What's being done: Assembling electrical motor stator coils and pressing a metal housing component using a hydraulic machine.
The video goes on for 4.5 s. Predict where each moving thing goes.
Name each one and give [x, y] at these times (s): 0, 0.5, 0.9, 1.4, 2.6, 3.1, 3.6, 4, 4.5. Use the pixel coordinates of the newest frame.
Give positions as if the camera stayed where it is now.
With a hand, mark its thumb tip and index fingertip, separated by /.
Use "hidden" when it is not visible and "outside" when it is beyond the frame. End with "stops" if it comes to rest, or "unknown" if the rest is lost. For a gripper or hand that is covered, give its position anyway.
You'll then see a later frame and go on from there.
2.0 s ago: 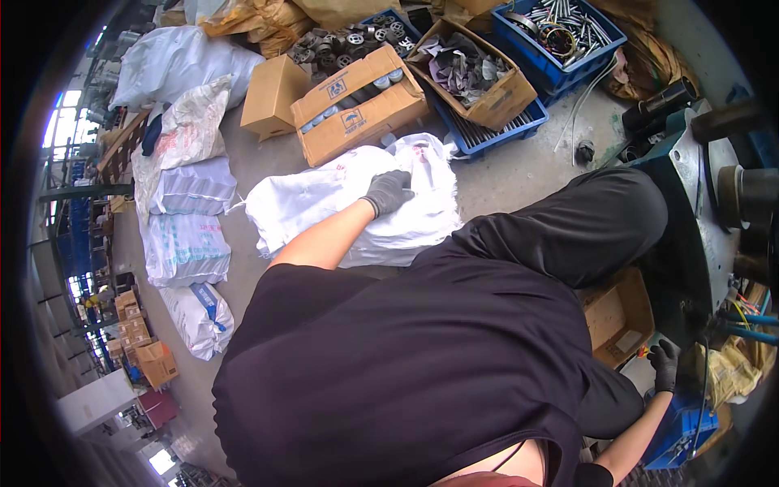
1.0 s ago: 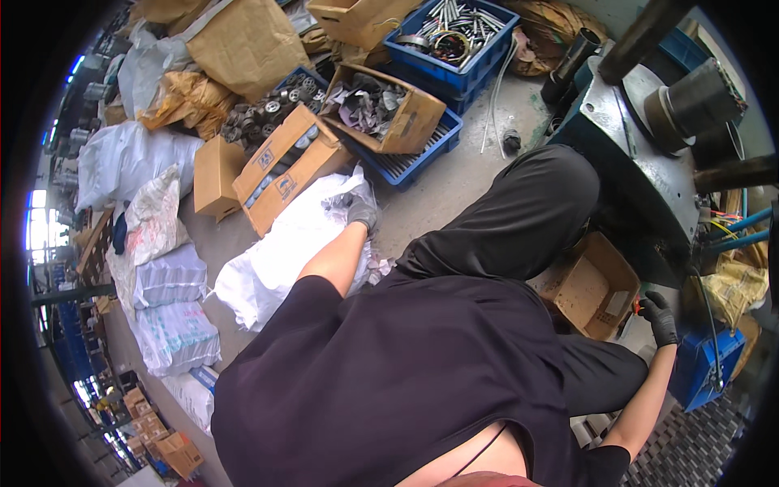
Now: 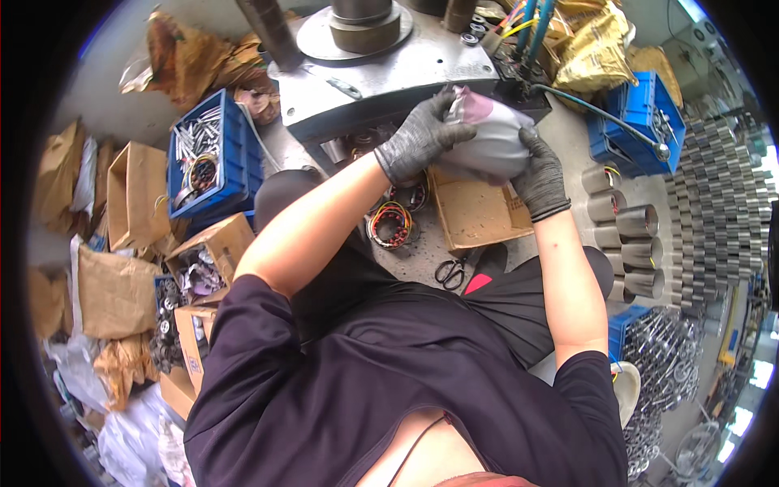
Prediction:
shiny steel motor housing sleeve: [487, 138] [508, 160] [471, 196] [480, 226] [478, 223] [482, 219] [472, 152] [468, 149] outside
gray and pink wrapping paper: [487, 131] [534, 163] [467, 180] [483, 172] [168, 250] [210, 266] hidden hidden hidden
press control lever with ball knob: [609, 117] [609, 117] [609, 117] [609, 117] [609, 117] [609, 117] [609, 117] [609, 117] [595, 101]
left hand: [479, 134]/[474, 106] [474, 137]/[474, 126] [464, 133]/[464, 115] [485, 166]/[475, 157] [172, 237]/[163, 234] [234, 269]/[224, 256] [190, 227]/[169, 214] [417, 188]/[443, 124] outside
right hand: [528, 129]/[513, 121] [559, 161]/[540, 152] [489, 192]/[488, 179] [496, 174]/[494, 163] [480, 203]/[492, 183] [496, 225]/[495, 221] [501, 149]/[499, 134] [512, 145]/[516, 117] [631, 118]/[652, 102]

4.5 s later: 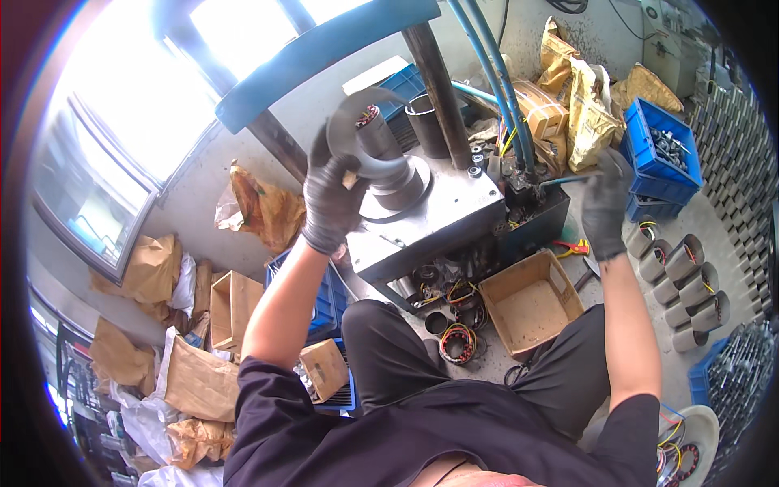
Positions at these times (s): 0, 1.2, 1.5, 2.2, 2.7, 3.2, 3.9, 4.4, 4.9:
shiny steel motor housing sleeve: [371, 131] [347, 94] [350, 93] [350, 96] [352, 103] stops
press control lever with ball knob: [575, 178] [559, 161] [564, 159] [583, 172] [571, 190] [586, 216] [589, 212] [592, 210] [583, 192]
left hand: [379, 168]/[354, 127] [317, 88]/[311, 89] [328, 80]/[320, 81] [338, 81]/[324, 79] [409, 204]/[386, 186] [408, 197]/[379, 181] stops
right hand: [596, 176]/[601, 150] [568, 119]/[581, 80] [577, 122]/[585, 90] [609, 130]/[609, 122] [600, 211]/[589, 200] [607, 274]/[615, 270] [612, 263]/[622, 261] [617, 256]/[622, 252] [622, 199]/[616, 195]

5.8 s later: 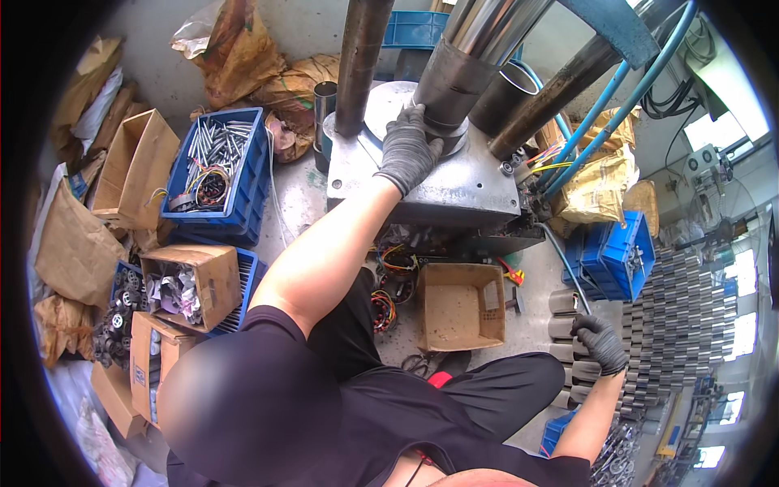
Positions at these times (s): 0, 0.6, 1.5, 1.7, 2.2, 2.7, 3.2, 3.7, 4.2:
right hand: [580, 336]/[575, 329] [573, 327]/[574, 322] [578, 325]/[576, 322] [578, 324]/[578, 322] [595, 311]/[589, 302] [586, 324]/[581, 317] [588, 321]/[581, 312] stops

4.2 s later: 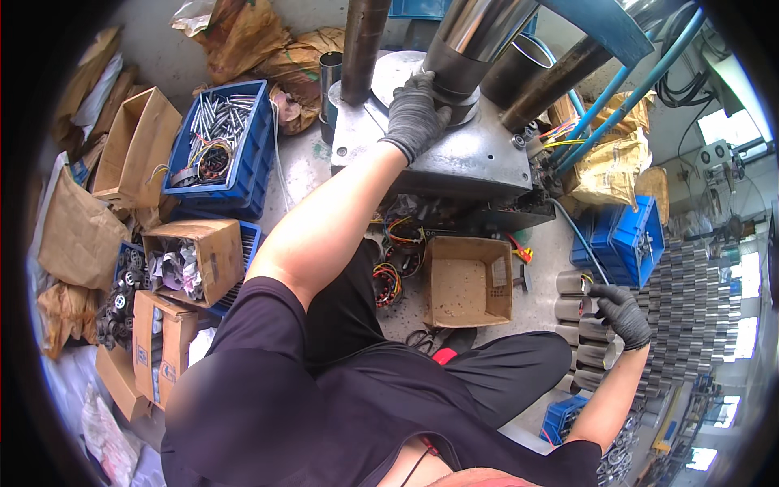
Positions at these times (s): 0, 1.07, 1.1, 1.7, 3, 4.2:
shiny steel motor housing sleeve: [483, 28] [483, 28] [483, 28] [483, 28] [483, 28] [532, 69]
press control lever with ball knob: [582, 241] [615, 202] [622, 202] [626, 214] [620, 221] [634, 274]
left hand: [444, 110]/[426, 72] [461, 144]/[460, 121] [459, 152]/[461, 130] [468, 257]/[482, 255] [513, 250]/[527, 238] [429, 86]/[447, 81]
right hand: [601, 302]/[593, 292] [674, 163]/[675, 169] [673, 158]/[675, 165] [665, 159]/[666, 163] [657, 186]/[661, 195] [494, 93]/[507, 88]

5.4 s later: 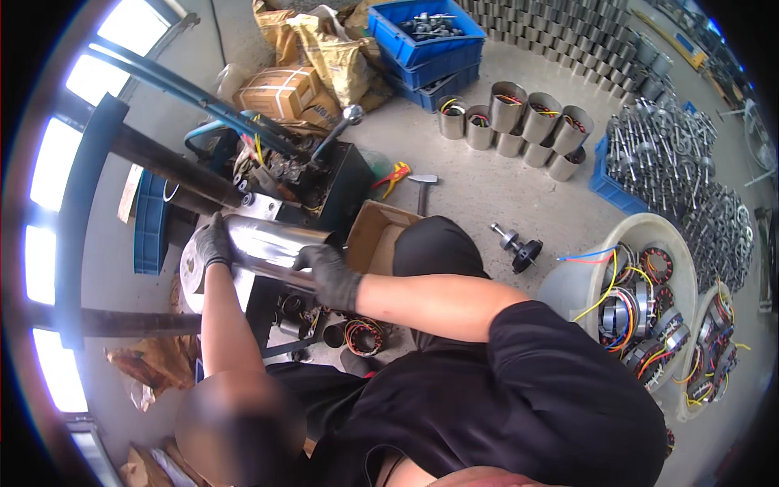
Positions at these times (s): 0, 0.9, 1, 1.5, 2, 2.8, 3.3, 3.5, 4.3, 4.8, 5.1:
shiny steel motor housing sleeve: [282, 252] [501, 198] [467, 221] [476, 225] [459, 159] [456, 114] hidden hidden hidden hidden hidden
stator coil with colored wires: hidden hidden [468, 218] [475, 230] [460, 161] [457, 104] hidden hidden hidden hidden hidden
dark steel cylindrical press fixture: [234, 240] [257, 234] [237, 263] [246, 252] [246, 263] [260, 250] [255, 243] [250, 240] [180, 234] [175, 247] [187, 269]
left hand: [217, 212]/[216, 227] [215, 209]/[216, 221] [198, 236]/[198, 249] [200, 230]/[207, 243] [200, 239]/[205, 251] [211, 238]/[210, 243] [214, 246]/[202, 257] [231, 252]/[236, 259] [180, 273]/[192, 251] [186, 287]/[188, 286] [172, 305]/[175, 299]
right hand: [297, 275]/[294, 269] [483, 207]/[485, 205] [449, 235]/[457, 234] [490, 218]/[496, 217] [469, 171]/[467, 166] [443, 127]/[443, 135] [267, 249]/[270, 237] [250, 254]/[254, 242] [176, 254]/[174, 259] [133, 274]/[140, 252] [222, 279]/[209, 276]

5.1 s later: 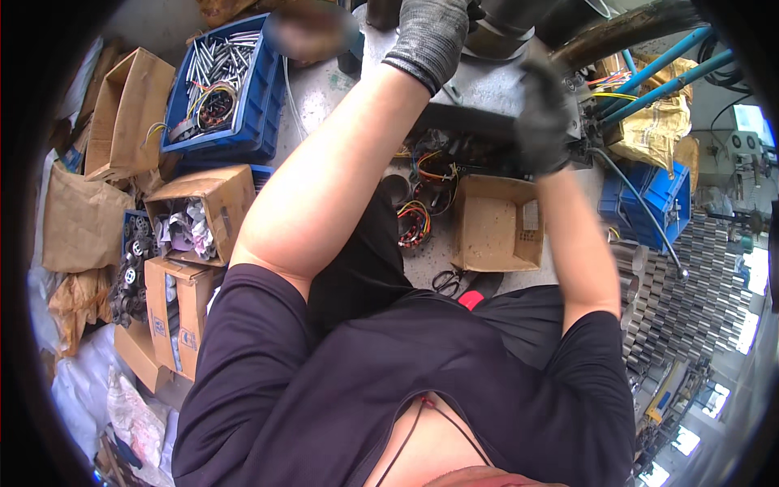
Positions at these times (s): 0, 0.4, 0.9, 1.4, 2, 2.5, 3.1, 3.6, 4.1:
dark steel cylindrical press fixture: [509, 12] outside outside outside outside outside outside hidden hidden
stator coil with colored wires: [413, 224] [408, 224] [432, 209] [498, 56] [473, 16] [532, 81] [551, 107] [554, 108] [566, 113]
utility knife: [450, 93] [450, 93] [450, 93] [458, 93] [467, 94] [613, 169] [573, 133] [585, 144] [580, 135]
left hand: outside [550, 39]/[540, 46] [555, 82]/[531, 63] [495, 49]/[483, 18] [459, 11]/outside [524, 71]/[517, 44] [526, 119]/[551, 63] [525, 112]/[555, 72] [548, 127]/[564, 80]
right hand: [520, 80]/[521, 59] [411, 227]/[420, 210] [447, 210]/[452, 183] [536, 88]/[548, 66] [470, 122]/[462, 107] [600, 159]/[601, 152] [556, 130]/[556, 117] [566, 139]/[567, 125] [562, 130]/[562, 117]

